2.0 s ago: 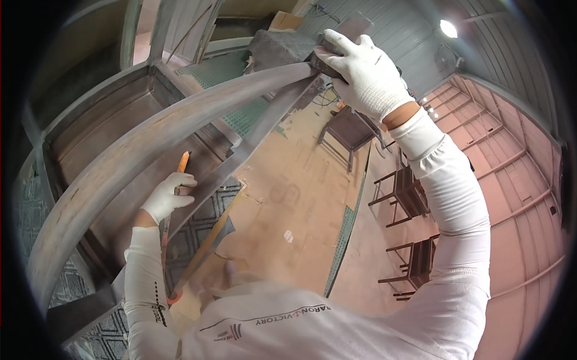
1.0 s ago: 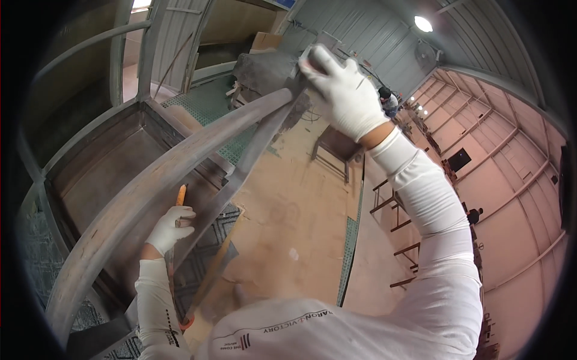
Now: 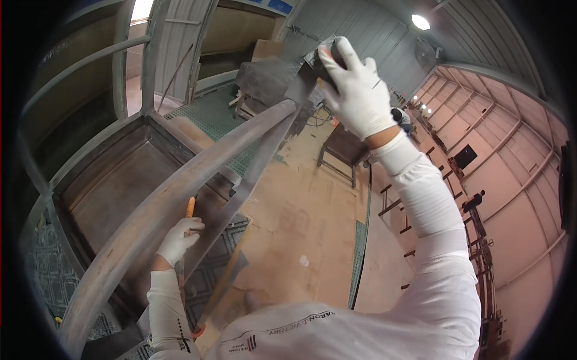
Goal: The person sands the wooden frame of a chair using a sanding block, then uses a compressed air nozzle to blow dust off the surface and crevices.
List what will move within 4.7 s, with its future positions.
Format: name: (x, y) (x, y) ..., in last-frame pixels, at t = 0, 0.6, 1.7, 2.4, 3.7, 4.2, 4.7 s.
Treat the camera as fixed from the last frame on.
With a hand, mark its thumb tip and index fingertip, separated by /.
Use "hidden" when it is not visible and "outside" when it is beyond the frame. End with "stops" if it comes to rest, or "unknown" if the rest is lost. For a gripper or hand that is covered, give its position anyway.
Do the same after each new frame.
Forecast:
grey and orange sanding block: (330, 58) (303, 65) (292, 85) (311, 85) (205, 152) (277, 103) hidden
orange air blow gun with hose: (190, 209) (158, 181) (165, 184) (200, 233) (166, 343) (197, 240) (202, 145)
left hand: (196, 238)/(201, 225) (167, 226)/(165, 199) (169, 211)/(175, 205) (203, 251)/(211, 253) outside/(183, 349) (230, 262)/(215, 257) (223, 169)/(203, 174)
right hand: (329, 90)/(319, 60) (314, 96)/(296, 73) (307, 108)/(293, 91) (315, 113)/(306, 90) (212, 183)/(220, 139) (291, 113)/(288, 90) (264, 81)/(266, 91)

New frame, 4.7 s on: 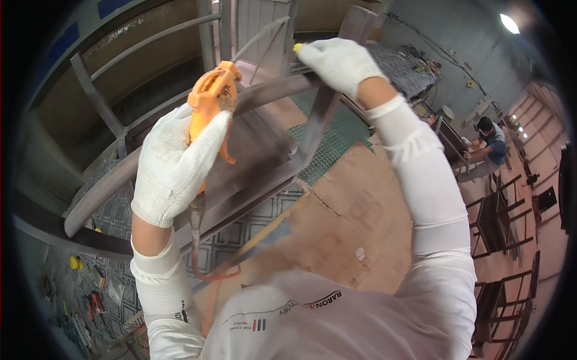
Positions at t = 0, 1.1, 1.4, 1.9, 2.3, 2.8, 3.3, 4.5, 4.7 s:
grey and orange sanding block: hidden (343, 143) (347, 154) (340, 155) (325, 180) (269, 199) (249, 217) (216, 233) (215, 233)
orange air blow gun with hose: (213, 99) (275, 155) (268, 159) (256, 219) (165, 305) (157, 318) (127, 326) (131, 327) (141, 330)
left hand: (224, 119)/(217, 123) (279, 176)/(269, 171) (281, 184)/(266, 183) (259, 227)/(246, 231) (176, 308)/(177, 316) (170, 321)/(171, 327) (141, 331)/(139, 330) (148, 332)/(142, 329) (152, 335)/(148, 332)
right hand: (306, 49)/(317, 61) (350, 154)/(348, 141) (351, 162)/(354, 149) (335, 166)/(343, 151) (325, 183)/(323, 173) (273, 207)/(270, 190) (259, 223)/(252, 210) (224, 238)/(217, 224) (222, 237)/(215, 224)

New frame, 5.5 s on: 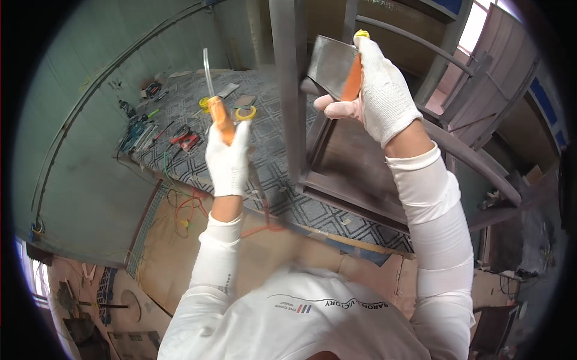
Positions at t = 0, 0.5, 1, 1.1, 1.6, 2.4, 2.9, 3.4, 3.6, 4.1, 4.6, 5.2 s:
grey and orange sanding block: (335, 68) (308, 72) (313, 76) (319, 66) (385, 73) (338, 78) (386, 177) (376, 212) (374, 220) (335, 191) (321, 195) (316, 178)
orange air blow gun with hose: (221, 119) (275, 95) (277, 95) (278, 92) (276, 90) (280, 92) (220, 150) (251, 201) (250, 204) (249, 223) (235, 211) (245, 136)
left hand: (247, 123)/(237, 117) (296, 114)/(287, 91) (295, 115)/(284, 92) (297, 113)/(285, 90) (292, 109)/(284, 89) (298, 112)/(287, 92) (238, 155)/(234, 144) (259, 209)/(251, 205) (258, 212)/(249, 213) (259, 225)/(252, 223) (242, 215)/(238, 211) (263, 141)/(260, 127)
right hand: (355, 39)/(343, 55) (305, 53)/(311, 67) (306, 86)/(322, 57) (315, 86)/(323, 42) (372, 78)/(396, 46) (351, 53)/(337, 58) (387, 188)/(386, 165) (378, 220)/(375, 202) (380, 229)/(372, 215) (350, 193)/(336, 187) (340, 196)/(324, 188) (308, 178)/(330, 171)

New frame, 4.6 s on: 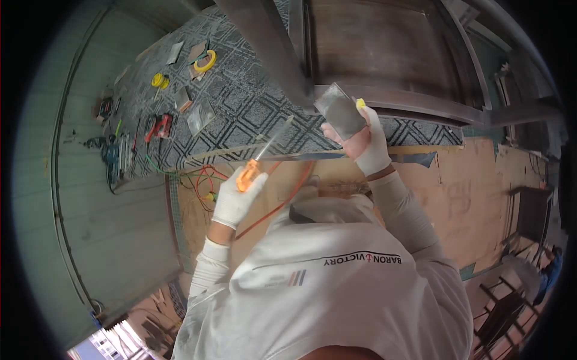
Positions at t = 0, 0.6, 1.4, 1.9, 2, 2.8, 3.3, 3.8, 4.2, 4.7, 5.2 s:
grey and orange sanding block: (340, 111) (326, 93) (312, 101) (315, 96) (317, 101) (319, 93) (319, 97) (317, 100) (317, 100) (368, 108) (361, 113)
orange air blow gun with hose: (249, 175) (212, 88) (220, 71) (217, 70) (218, 69) (228, 66) (227, 65) (226, 66) (227, 64) (231, 166) (247, 149)
left hand: (260, 175)/(253, 172) (238, 81)/(225, 67) (244, 69)/(242, 70) (245, 68)/(237, 60) (246, 66)/(239, 60) (257, 63)/(251, 60) (254, 64)/(247, 58) (251, 60)/(247, 63) (254, 62)/(246, 58) (248, 160)/(243, 160) (261, 146)/(243, 155)
right hand: (364, 104)/(340, 100) (318, 97)/(338, 78) (309, 97)/(327, 86) (309, 99)/(327, 79) (314, 103)/(334, 79) (313, 93)/(333, 76) (312, 98)/(333, 81) (313, 103)/(333, 79) (313, 100)/(331, 76) (367, 108)/(377, 94) (362, 113)/(371, 98)

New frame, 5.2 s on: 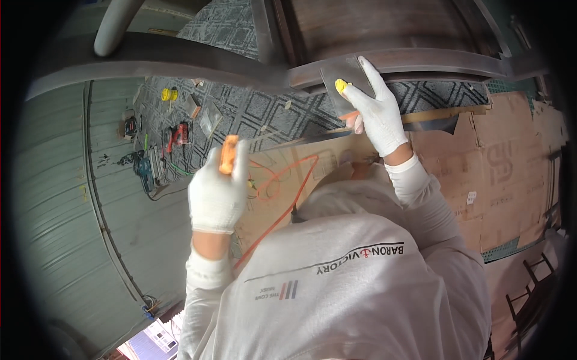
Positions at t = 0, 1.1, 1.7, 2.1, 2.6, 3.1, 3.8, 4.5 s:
grey and orange sanding block: (346, 86) (262, 78) (223, 63) (334, 75) (322, 75) (505, 86) (518, 72) (531, 80)
orange air blow gun with hose: (229, 155) (182, 201) (180, 200) (245, 176) (266, 155) (298, 141) (370, 39) (371, 39)
left hand: (238, 150)/(229, 159) (189, 186)/(199, 193) (188, 186)/(197, 189) (253, 169)/(249, 174) (277, 151)/(267, 160) (318, 137)/(313, 146) (383, 26)/(386, 42) (383, 30)/(387, 48)
right hand: (342, 87)/(358, 65) (247, 79)/(266, 42) (225, 81)/(248, 31) (326, 74)/(350, 56) (313, 81)/(325, 47) (495, 87)/(520, 77) (521, 79)/(525, 57) unknown

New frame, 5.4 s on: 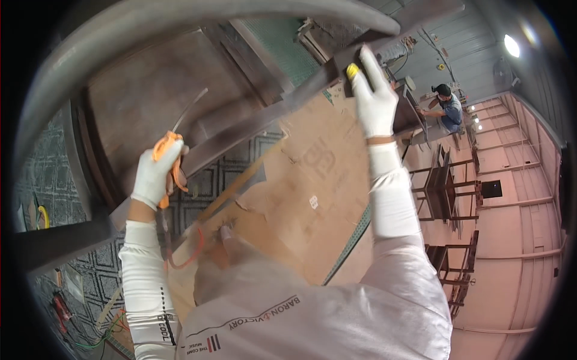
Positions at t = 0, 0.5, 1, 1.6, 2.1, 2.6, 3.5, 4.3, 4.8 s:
grey and orange sanding block: (355, 72) (342, 85) (339, 78) (334, 75) (407, 103) (381, 123) (420, 28) (407, 21) (403, 19)
orange air blow gun with hose: (169, 151) (169, 155) (236, 129) (235, 131) (295, 103) (269, 124) (219, 145) (187, 146) (190, 149)
left hand: (180, 139)/(185, 152) (179, 144)/(185, 156) (256, 131)/(244, 154) (260, 136)/(241, 165) (308, 107)/(286, 120) (281, 129)/(264, 149) (233, 137)/(236, 140) (192, 130)/(210, 133) (193, 132)/(210, 134)
right hand: (347, 77)/(354, 57) (347, 83)/(356, 61) (336, 86)/(342, 63) (329, 86)/(337, 65) (406, 104)/(416, 99) (376, 124)/(390, 118) (427, 22)/(421, 1) (403, 17)/(402, 1) (397, 11)/outside

